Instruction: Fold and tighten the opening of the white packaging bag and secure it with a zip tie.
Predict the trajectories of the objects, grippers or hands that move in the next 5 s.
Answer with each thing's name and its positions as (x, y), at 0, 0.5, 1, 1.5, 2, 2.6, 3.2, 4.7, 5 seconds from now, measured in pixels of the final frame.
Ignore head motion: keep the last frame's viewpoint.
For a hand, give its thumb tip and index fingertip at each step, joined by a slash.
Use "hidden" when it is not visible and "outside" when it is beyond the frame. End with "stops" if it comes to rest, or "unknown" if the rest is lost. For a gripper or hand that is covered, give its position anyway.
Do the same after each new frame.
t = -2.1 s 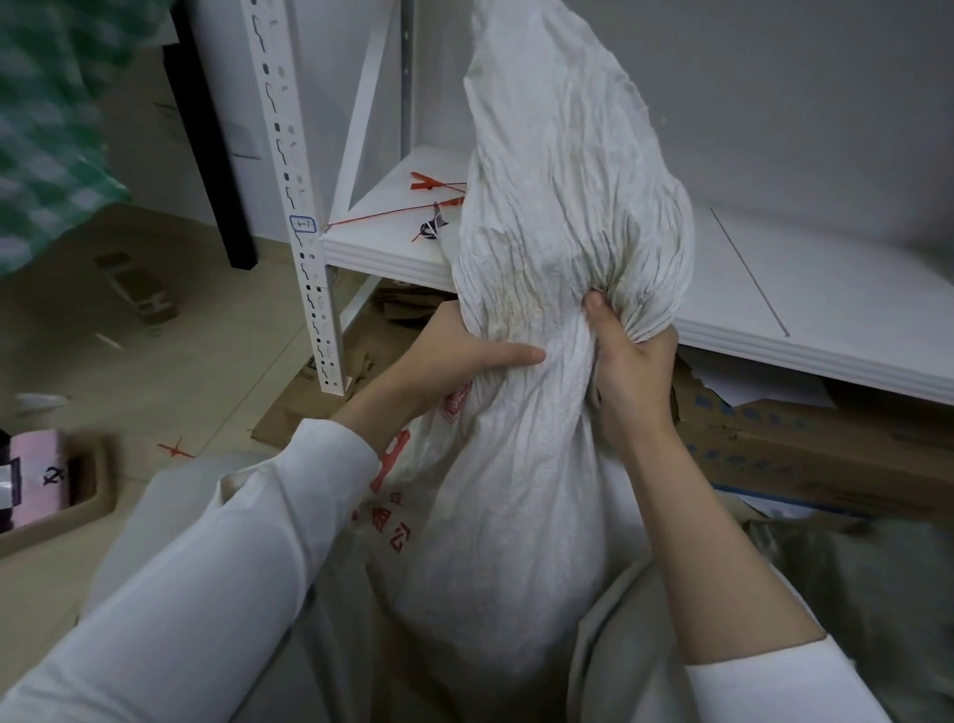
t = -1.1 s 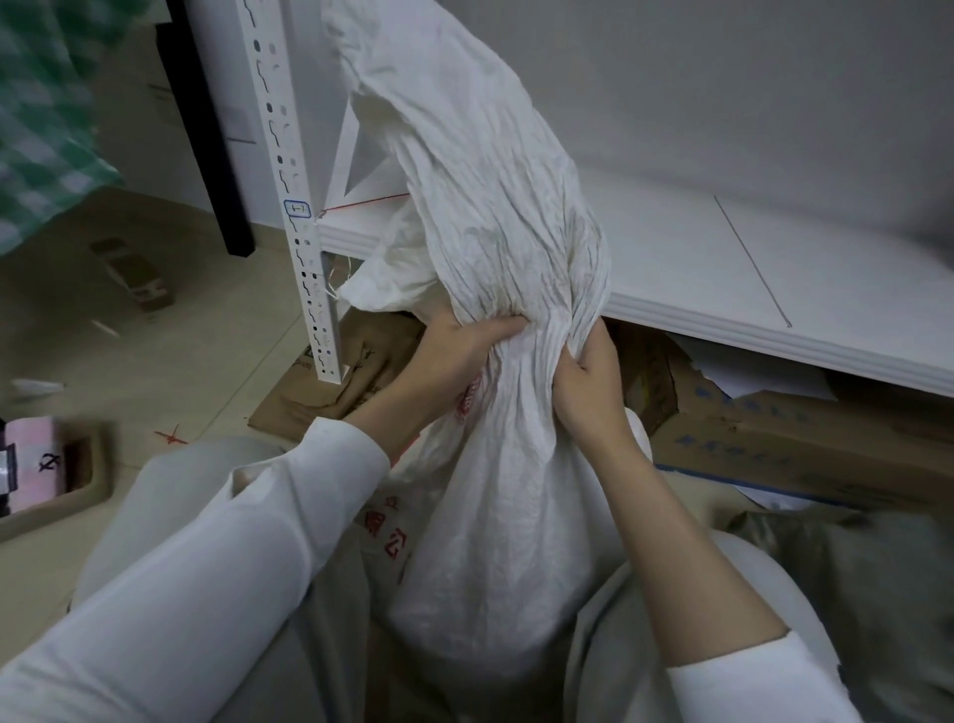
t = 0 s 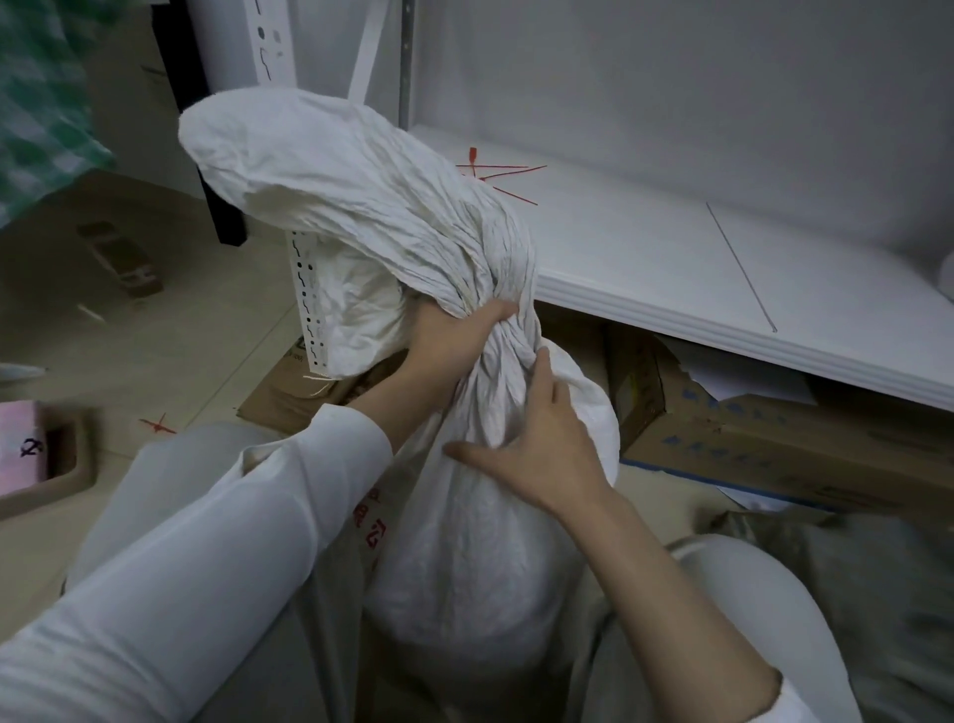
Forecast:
white woven bag with red print: (499, 373) (513, 395) (528, 389) (544, 411) (551, 397) (517, 389) (525, 400) (519, 397) (532, 403)
left hand: (515, 303)/(471, 271) (549, 332)/(523, 295) (561, 345)/(549, 298) (578, 369)/(562, 318) (581, 348)/(565, 299) (546, 335)/(508, 290) (543, 333)/(506, 304) (538, 332)/(498, 294) (548, 337)/(519, 298)
right hand: (445, 445)/(541, 338) (497, 396)/(532, 365) (528, 372)/(521, 364) (534, 432)/(562, 401) (557, 378)/(547, 380) (538, 395)/(592, 372) (475, 419)/(567, 364) (481, 449)/(550, 392) (546, 420)/(536, 400)

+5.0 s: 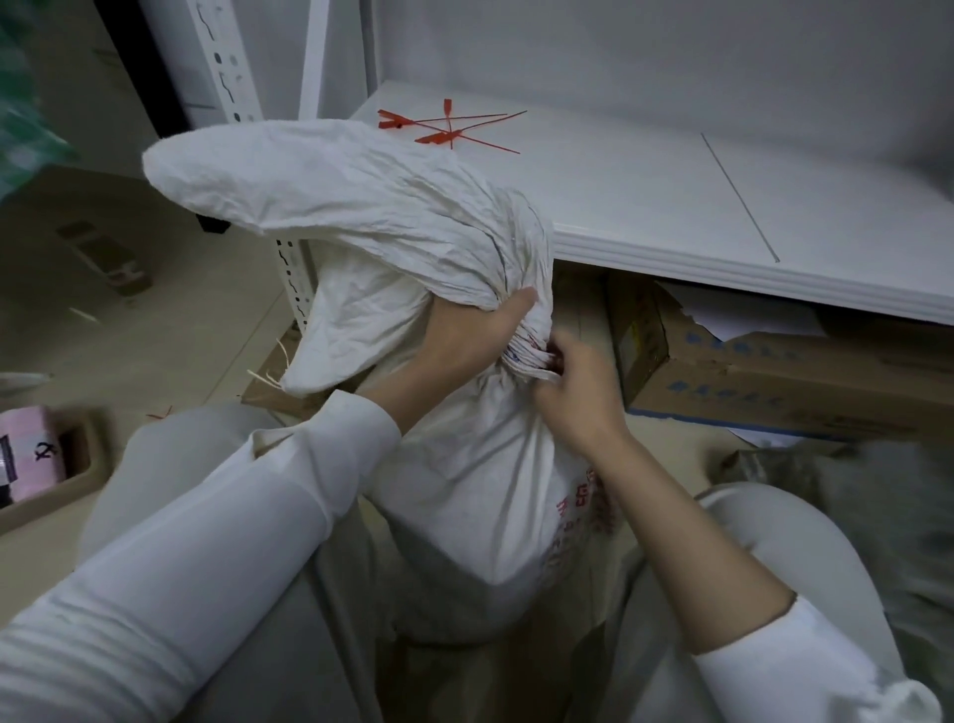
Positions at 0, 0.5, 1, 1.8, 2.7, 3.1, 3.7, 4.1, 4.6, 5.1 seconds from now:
white woven bag with red print: (522, 358) (541, 358) (550, 343) (560, 347) (499, 337) (488, 332) (530, 351) (528, 351) (530, 367) (539, 368)
left hand: (532, 287)/(499, 249) (557, 299)/(529, 274) (552, 282)/(533, 261) (557, 292)/(528, 271) (500, 269)/(468, 255) (475, 258)/(447, 258) (518, 309)/(507, 333) (511, 303)/(510, 328) (528, 323)/(510, 302) (550, 321)/(527, 294)
right hand: (538, 373)/(527, 354) (571, 359)/(557, 358) (592, 349)/(554, 324) (511, 405)/(575, 333) (539, 367)/(559, 320) (473, 425)/(547, 338) (594, 369)/(563, 327) (563, 363)/(579, 320) (535, 403)/(551, 330) (563, 394)/(547, 339)

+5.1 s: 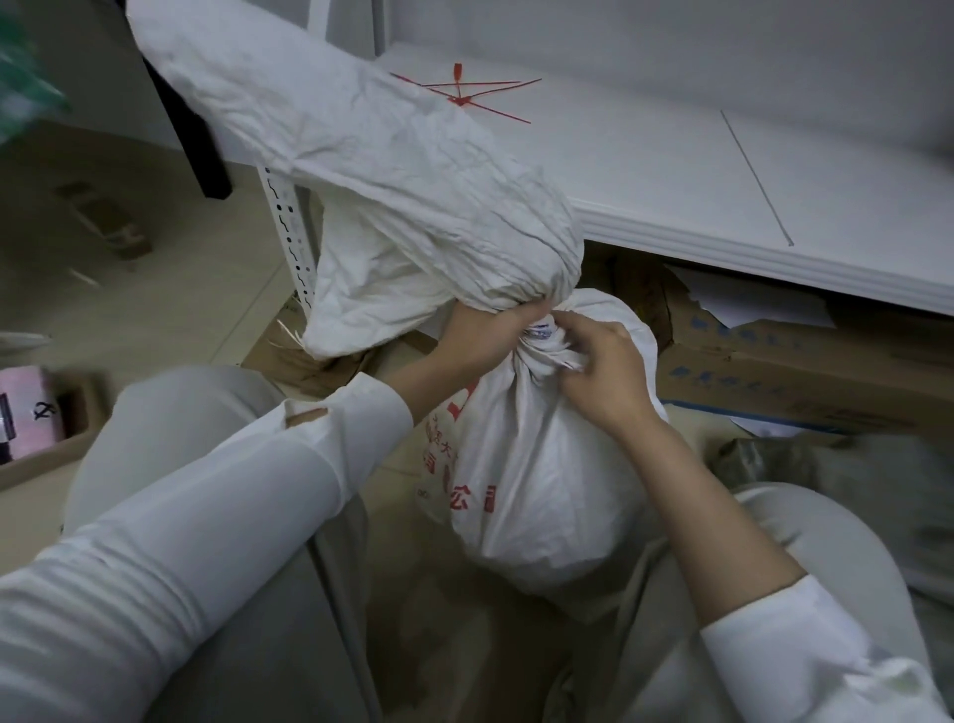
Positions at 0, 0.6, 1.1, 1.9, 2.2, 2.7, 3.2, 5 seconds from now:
white woven bag with red print: (540, 343) (527, 343) (539, 356) (546, 366) (541, 367) (517, 320) (526, 336) hidden
left hand: (554, 294)/(531, 267) (541, 308)/(537, 289) (549, 339)/(559, 327) (544, 355)/(538, 346) (574, 314)/(570, 313) (508, 271)/(514, 284) (530, 272)/(516, 238) unknown
right hand: (563, 371)/(550, 314) (531, 286)/(545, 260) (527, 305)/(563, 263) (544, 293)/(575, 296) (557, 302)/(576, 292) (492, 330)/(528, 256) (513, 320)/(545, 268) unknown

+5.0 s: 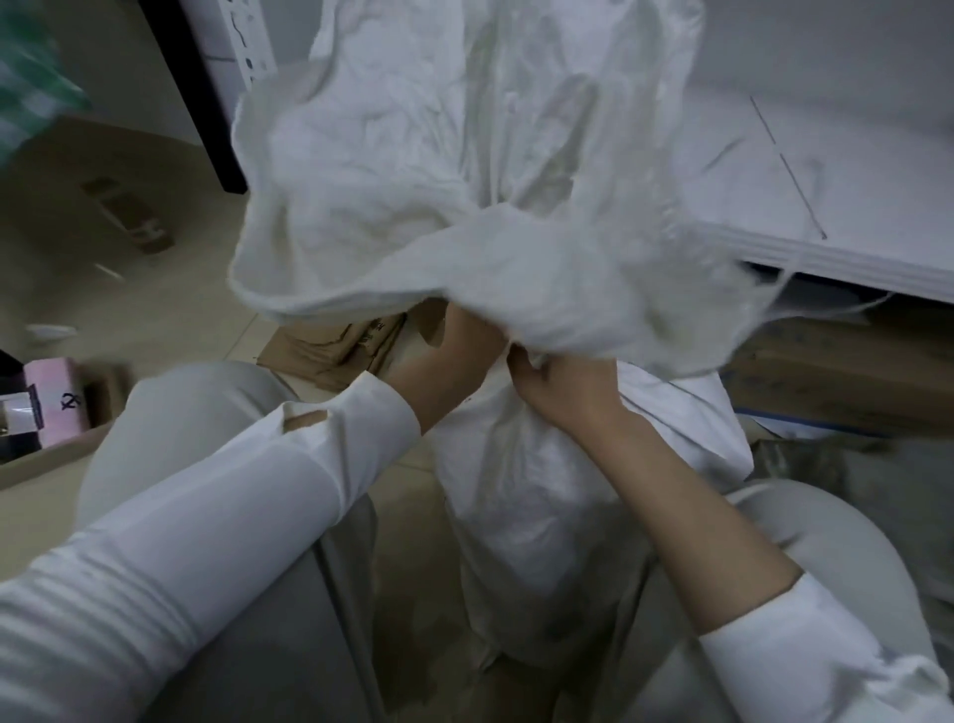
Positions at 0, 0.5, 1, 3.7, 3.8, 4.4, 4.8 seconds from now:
white woven bag with red print: hidden (555, 332) (543, 324) (504, 319) (506, 321) (538, 335) (538, 332)

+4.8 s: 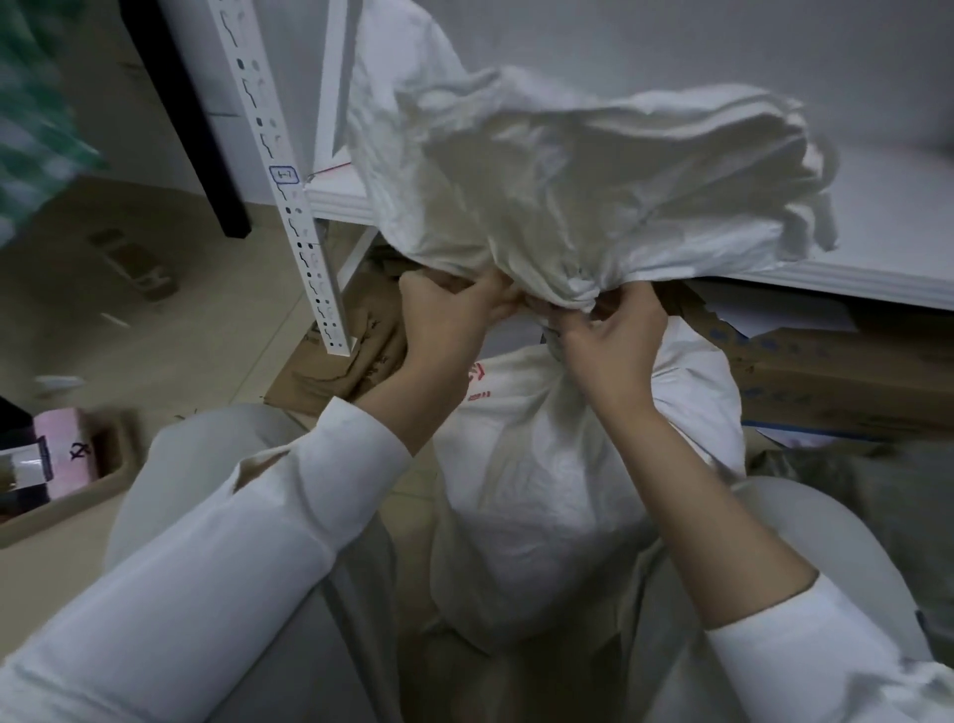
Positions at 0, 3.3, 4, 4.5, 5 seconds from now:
white woven bag with red print: (549, 358) (539, 356) (565, 437) (553, 377) (553, 376)
left hand: (515, 273)/(491, 281) (499, 268)/(499, 286) (517, 294)/(501, 300) unknown
right hand: (568, 296)/(582, 287) (513, 258)/(542, 235) (489, 357)/(502, 330) (514, 324)/(596, 262) (497, 324)/(518, 276)

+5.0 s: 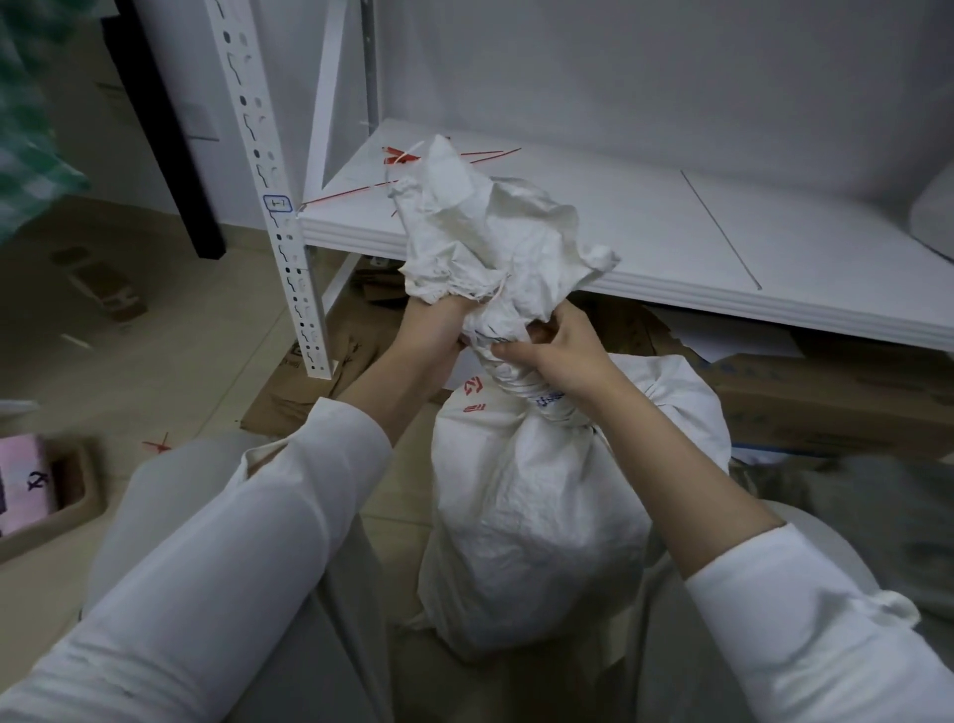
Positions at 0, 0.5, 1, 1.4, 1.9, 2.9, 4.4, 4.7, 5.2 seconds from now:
white woven bag with red print: (544, 400) (517, 430) (523, 418) (504, 367) (468, 345) (452, 335) (551, 403) (552, 394) (587, 391)
red zip tie: (373, 185) (373, 185) (373, 185) (373, 185) (373, 185) (353, 219) (628, 300) (595, 304) (648, 296)
left hand: (471, 298)/(463, 284) (467, 391)/(533, 306) (468, 370)/(489, 294) (429, 340)/(419, 308) (403, 326)/(407, 298) (392, 316)/(393, 290) (464, 337)/(482, 324) (481, 308)/(503, 300) (537, 283)/(546, 286)
right hand: (493, 351)/(510, 306) (475, 357)/(488, 340) (468, 355)/(489, 333) (467, 291)/(460, 283) (393, 227)/(386, 212) (372, 182)/(372, 198) (647, 290)/(615, 304) (586, 309)/(564, 332) (649, 294)/(626, 310)

